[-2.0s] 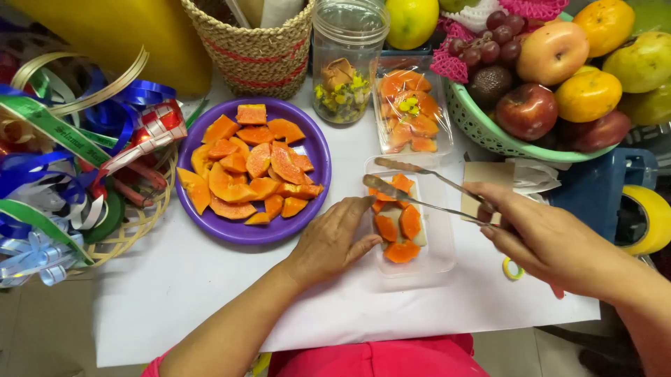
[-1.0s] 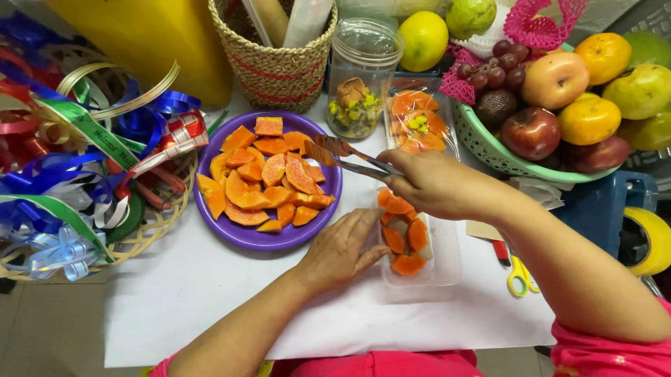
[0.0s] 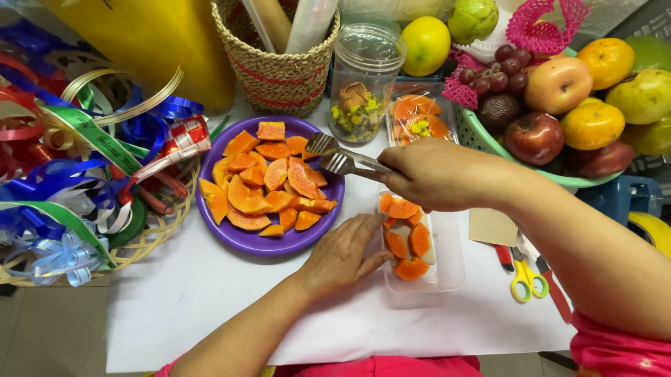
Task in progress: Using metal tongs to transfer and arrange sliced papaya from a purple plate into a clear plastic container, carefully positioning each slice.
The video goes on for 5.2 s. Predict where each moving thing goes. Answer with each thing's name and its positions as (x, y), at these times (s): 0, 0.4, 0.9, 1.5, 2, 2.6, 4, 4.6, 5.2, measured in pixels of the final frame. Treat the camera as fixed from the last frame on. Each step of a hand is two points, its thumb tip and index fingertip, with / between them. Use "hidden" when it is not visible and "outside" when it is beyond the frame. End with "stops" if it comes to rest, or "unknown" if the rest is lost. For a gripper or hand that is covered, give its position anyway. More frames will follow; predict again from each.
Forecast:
metal tongs: (367, 167) (351, 166) (348, 163) (359, 169) (396, 178) (490, 263) (478, 282) (473, 284) (492, 279)
small papaya wedge: (297, 145) (297, 145) (292, 141) (294, 139) (329, 143) (421, 218) (411, 237) (418, 231) (411, 233)
right hand: (386, 177)/(395, 187) (359, 172)/(387, 187) (357, 176)/(372, 176) (373, 177)/(366, 166) (429, 199)/(411, 182) (531, 294)/(509, 268) (514, 294)/(493, 291) (502, 295)/(501, 324) (536, 309)/(511, 264)

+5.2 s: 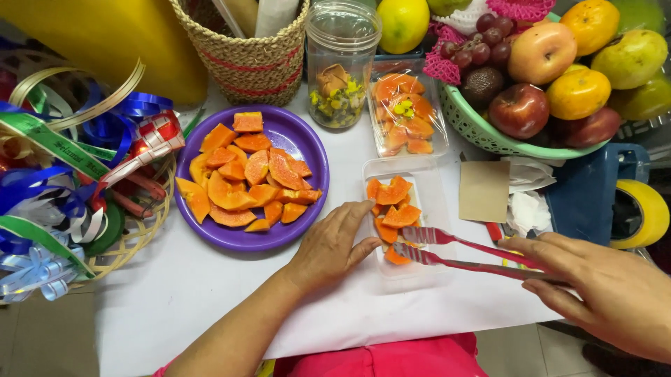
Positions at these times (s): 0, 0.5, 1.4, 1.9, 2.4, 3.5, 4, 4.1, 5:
metal tongs: (482, 258) (494, 228) (363, 171) (332, 142) (330, 178) (312, 192) (322, 206) (324, 209) (334, 190)
left hand: (378, 241)/(371, 204) (375, 239)/(370, 203) (375, 240)/(372, 201) (374, 239)/(372, 201) (375, 240)/(370, 200) (373, 237)/(368, 200) (374, 239)/(362, 218) (373, 240)/(360, 222) (378, 241)/(363, 206)
right hand: (526, 284)/(500, 241) (532, 256)/(510, 219) (387, 177)/(373, 167) (355, 148)/(348, 140) (358, 177)/(345, 170) (318, 187)/(345, 192) (346, 214)/(352, 210) (348, 219)/(353, 212) (360, 193)/(343, 175)

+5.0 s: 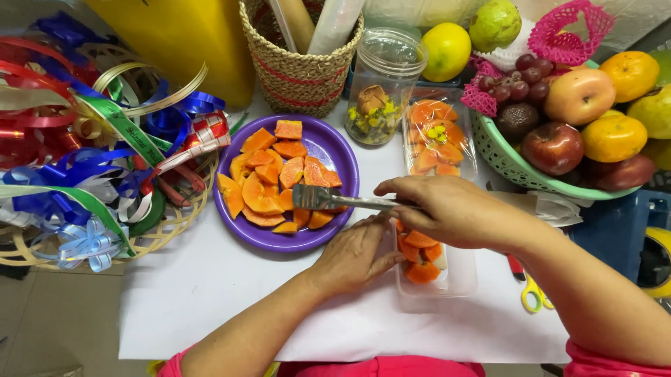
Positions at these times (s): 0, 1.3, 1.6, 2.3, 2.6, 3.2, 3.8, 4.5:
metal tongs: (369, 203) (404, 170) (399, 182) (394, 187) (393, 187) (393, 190) (394, 194) (385, 189)
left hand: (405, 258)/(392, 222) (401, 256)/(394, 203) (402, 256)/(395, 205) (402, 255)/(395, 204) (401, 254)/(396, 204) (401, 257)/(394, 205) (402, 257)/(392, 208) (405, 255)/(400, 202)
right hand: (395, 209)/(378, 190) (435, 185)/(424, 168) (428, 190)/(418, 188) (421, 196)/(410, 186) (415, 198)/(414, 188) (424, 201)/(408, 190) (426, 208)/(410, 190) (407, 197)/(396, 185)

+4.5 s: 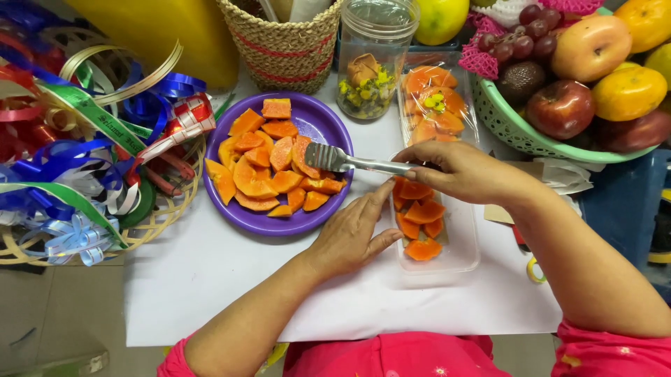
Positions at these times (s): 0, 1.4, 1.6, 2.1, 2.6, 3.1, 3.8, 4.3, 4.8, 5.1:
metal tongs: (380, 165) (463, 177) (500, 206) (516, 237) (521, 234) (529, 231) (531, 192) (517, 173) (516, 178) (518, 163)
long curved papaya slice: (304, 158) (373, 168) (408, 199) (422, 245) (423, 245) (426, 245) (434, 247) stops
right hand: (402, 172)/(392, 160) (508, 191)/(483, 179) (553, 215)/(519, 203) (566, 240)/(533, 234) (569, 240)/(537, 230) (575, 240)/(541, 222) (582, 218)/(557, 176) (554, 187)/(525, 156) (558, 193)/(527, 161) (554, 183)/(529, 143)

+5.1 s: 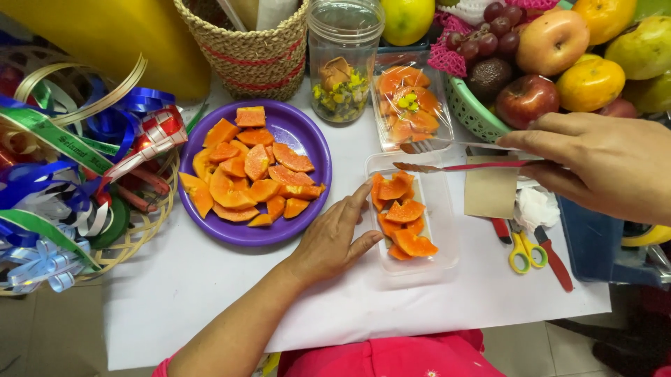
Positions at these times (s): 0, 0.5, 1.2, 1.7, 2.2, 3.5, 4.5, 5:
metal tongs: (491, 156) (489, 161) (520, 172) (561, 160) (511, 138) (487, 144) (459, 127) (435, 135)
right hand: (526, 174)/(500, 136) (534, 184)/(506, 148) (564, 199)/(594, 142) (568, 153)/(599, 124) (524, 134)/(545, 105) (473, 146)/(482, 143) (449, 128)/(454, 123) (422, 139)/(428, 131)

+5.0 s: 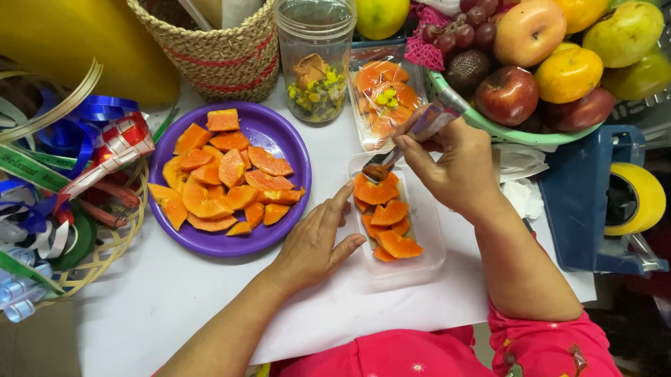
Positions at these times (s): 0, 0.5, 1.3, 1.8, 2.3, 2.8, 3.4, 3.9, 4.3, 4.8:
metal tongs: (415, 134) (453, 134) (454, 153) (461, 156) (462, 171) (452, 180) (490, 186) (457, 196) (437, 196) (435, 191)
right hand: (402, 139)/(408, 130) (434, 139)/(441, 137) (432, 161)/(439, 164) (439, 162)/(440, 167) (439, 170)/(436, 177) (425, 187)/(424, 186) (460, 195)/(470, 180) (435, 205)/(432, 209) (419, 206)/(422, 208) (418, 201)/(438, 201)

